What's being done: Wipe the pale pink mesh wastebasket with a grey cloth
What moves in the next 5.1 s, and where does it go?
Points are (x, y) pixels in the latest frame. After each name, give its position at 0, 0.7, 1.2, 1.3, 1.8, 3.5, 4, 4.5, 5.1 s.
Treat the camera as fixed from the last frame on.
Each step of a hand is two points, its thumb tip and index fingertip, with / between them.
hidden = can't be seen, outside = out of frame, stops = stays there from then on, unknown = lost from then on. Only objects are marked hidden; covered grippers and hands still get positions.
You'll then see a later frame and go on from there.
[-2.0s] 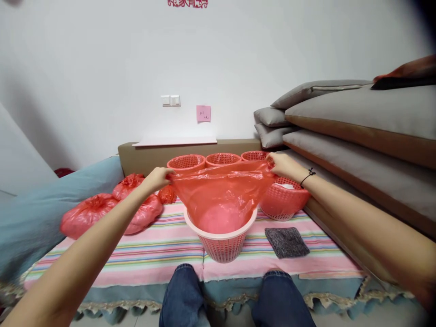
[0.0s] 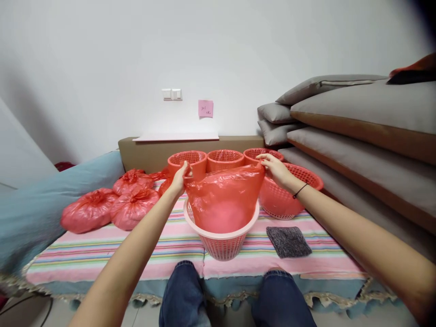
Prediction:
red plastic trash bag: (223, 200) (222, 201) (221, 198) (221, 199) (223, 202) (167, 227) (184, 235) (200, 243) (238, 218)
pale pink mesh wastebasket: (222, 238) (222, 238) (222, 238) (222, 238) (222, 238) (232, 193) (177, 196) stops
left hand: (187, 160)/(195, 169) (195, 183)/(192, 179) (196, 185)/(194, 176) (198, 183)/(196, 175) (214, 181)/(224, 178) (143, 185)/(137, 182) unknown
right hand: (258, 160)/(257, 160) (256, 185)/(258, 184) (248, 185)/(244, 172) (247, 187)/(246, 179) (230, 170)/(230, 171) (236, 194)/(235, 199) (186, 200)/(185, 202) (239, 222)/(240, 213) (265, 273)/(259, 264)

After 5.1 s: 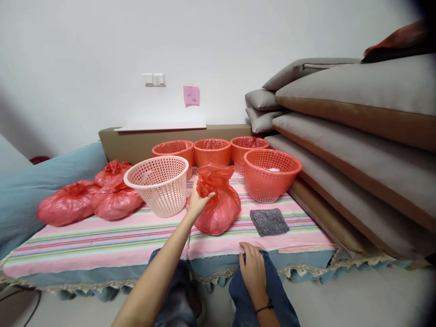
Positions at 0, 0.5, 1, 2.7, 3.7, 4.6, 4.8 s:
red plastic trash bag: (217, 203) (214, 208) (217, 205) (213, 220) (215, 230) (206, 222) (204, 224)
left hand: (215, 192)/(205, 177) (215, 228)/(206, 214) (217, 223)/(210, 213) (194, 249)/(179, 231) (183, 250)/(167, 229) (149, 179)/(134, 170) (149, 176)/(142, 169)
right hand: (243, 251)/(238, 244) (231, 255)/(227, 248) (229, 237)/(236, 224) (239, 246)/(253, 220) (243, 243)/(247, 230) (254, 185)/(259, 183) (253, 174)/(251, 176)

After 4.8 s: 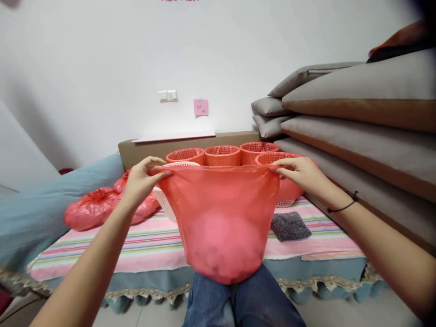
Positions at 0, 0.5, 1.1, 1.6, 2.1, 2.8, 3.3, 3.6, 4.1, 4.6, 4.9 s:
red plastic trash bag: (223, 223) (225, 234) (224, 226) (226, 229) (229, 220) (232, 207) (231, 217) (231, 222) (232, 224) stops
left hand: (174, 171)/(166, 166) (171, 191)/(177, 199) (143, 175)/(140, 173) (158, 189)/(156, 191) unknown
right hand: (271, 168)/(269, 171) (287, 192)/(284, 199) (301, 172)/(297, 165) (285, 181)/(283, 178) unknown

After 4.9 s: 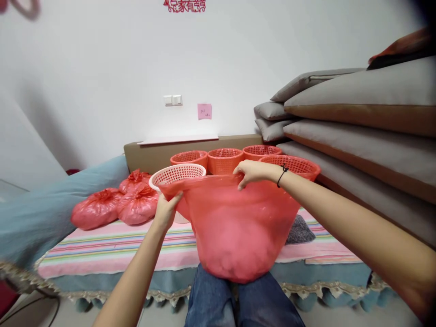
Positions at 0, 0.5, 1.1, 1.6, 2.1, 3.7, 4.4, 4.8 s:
red plastic trash bag: (234, 225) (236, 223) (244, 224) (250, 234) (247, 232) (243, 232) stops
left hand: (183, 192)/(182, 183) (221, 222)/(213, 204) (226, 227)/(218, 211) (229, 221)/(227, 216) (222, 211)/(222, 206) (239, 221)/(238, 216) (240, 226)/(236, 215) (238, 230)/(235, 220)
right hand: (239, 190)/(235, 183) (232, 180)/(244, 175) (237, 177)/(237, 179) (242, 180)/(230, 178) (227, 202)/(224, 184) (230, 179)/(229, 183) (268, 190)/(263, 193) (259, 161)/(255, 163)

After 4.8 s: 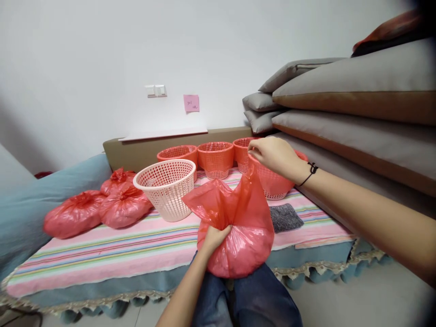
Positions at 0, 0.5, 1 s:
right hand: (250, 154)/(246, 157) (245, 204)/(243, 204) (247, 199)/(244, 197)

